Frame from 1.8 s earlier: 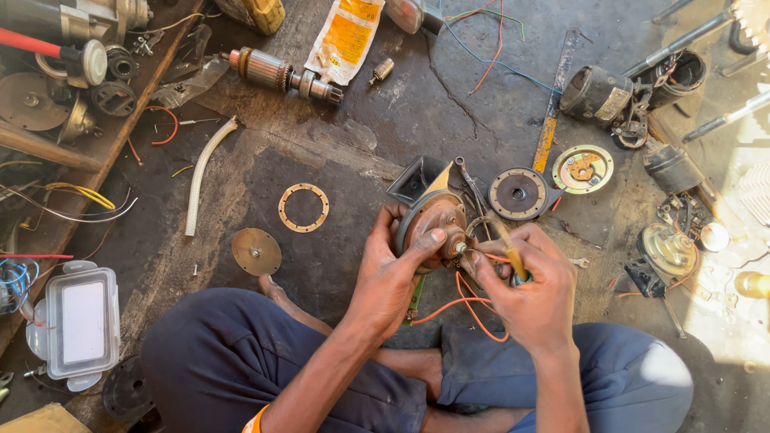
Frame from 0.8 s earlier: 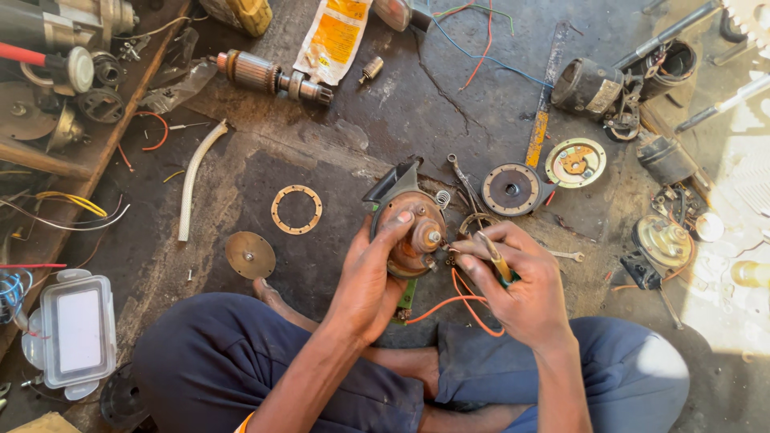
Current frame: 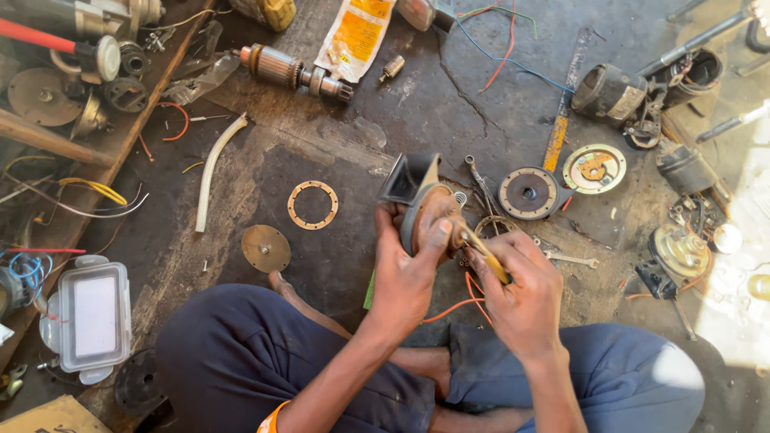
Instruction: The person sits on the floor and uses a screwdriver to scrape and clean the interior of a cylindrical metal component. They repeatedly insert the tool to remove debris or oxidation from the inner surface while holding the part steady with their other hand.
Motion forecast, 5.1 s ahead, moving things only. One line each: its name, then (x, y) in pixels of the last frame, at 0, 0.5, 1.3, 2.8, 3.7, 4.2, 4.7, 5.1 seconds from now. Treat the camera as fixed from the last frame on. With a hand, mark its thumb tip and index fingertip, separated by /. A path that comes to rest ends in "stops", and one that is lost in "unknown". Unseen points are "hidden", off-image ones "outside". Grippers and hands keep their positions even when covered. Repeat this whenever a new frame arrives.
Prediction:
rusty round horn with black flared mouth: (425, 209) (443, 217) (392, 147) (462, 172) (459, 171) stops
yellow screwdriver with green handle: (492, 262) (509, 258) (593, 236) (552, 241) (509, 288) (506, 286) (497, 288) (506, 275)
orange wire: (469, 300) (451, 296) (460, 292) stops
left hand: (444, 223)/(422, 199) (449, 236)/(443, 187) (406, 167)/(408, 135) (468, 199)/(465, 168) (464, 198)/(467, 159) (466, 199)/(468, 159) (464, 196)/(466, 157) (461, 188)/(469, 155)
right hand: (478, 257)/(479, 248) (489, 250)/(486, 255) (579, 221)/(581, 202) (574, 280)/(561, 249) (514, 328)/(525, 301) (514, 326)/(526, 299) (521, 321)/(502, 300) (511, 318)/(518, 287)

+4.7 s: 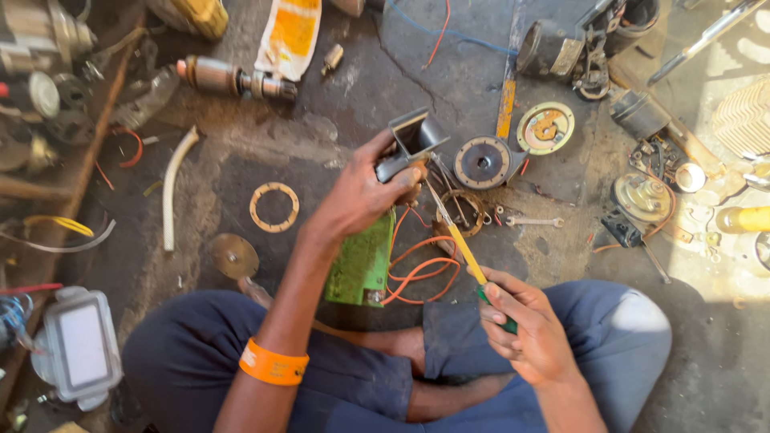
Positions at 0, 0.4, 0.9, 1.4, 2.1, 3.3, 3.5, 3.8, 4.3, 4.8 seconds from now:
rusty round horn with black flared mouth: (409, 150) (410, 148) (411, 150) (414, 153) (415, 154) (420, 150) (421, 154) (420, 154) (427, 146) (430, 147)
yellow screwdriver with green handle: (472, 261) (479, 247) (479, 248) (484, 254) (487, 258) (481, 271) (480, 263) (483, 255) (504, 258) (497, 266)
left hand: (419, 176)/(418, 136) (415, 169)/(420, 134) (418, 167)/(423, 132) (425, 178)/(424, 140) (426, 170)/(417, 151) (426, 183)/(436, 138) (429, 181)/(436, 140) (431, 177)/(435, 139) (437, 171)/(450, 135) (440, 172)/(451, 133)
right hand: (497, 290)/(479, 272) (487, 288)/(492, 257) (487, 287)/(494, 254) (503, 294)/(503, 255) (506, 302)/(501, 271) (515, 303)/(483, 294) (511, 298)/(482, 285) (508, 280)/(484, 271) (532, 282)/(517, 261) (519, 285)/(494, 270)

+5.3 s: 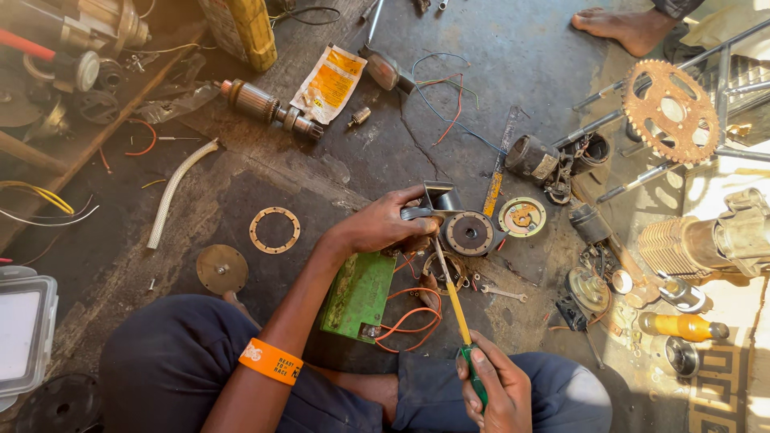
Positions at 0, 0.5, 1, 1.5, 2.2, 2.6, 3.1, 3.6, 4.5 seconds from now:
rusty round horn with black flared mouth: (430, 208) (428, 207) (429, 209) (430, 210) (428, 207) (428, 210) (422, 212) (407, 203) (408, 216)
yellow screwdriver with green handle: (462, 325) (460, 324) (463, 329) (459, 323) (474, 325) (461, 327) (462, 318) (493, 345) (448, 268)
left hand: (435, 231)/(446, 197) (434, 230)/(447, 197) (434, 233)/(446, 200) (436, 231)/(448, 201) (433, 227)/(443, 201) (435, 230)/(444, 203) (427, 229)/(437, 204) (408, 181)/(425, 174) (407, 192)/(418, 193)
right hand: (478, 355)/(467, 333) (476, 355)/(463, 334) (483, 359)/(462, 339) (470, 354)/(459, 331) (491, 361)/(480, 328) (479, 354)/(456, 328) (462, 352)/(472, 324) (489, 350)/(480, 344) (424, 284)/(427, 309)

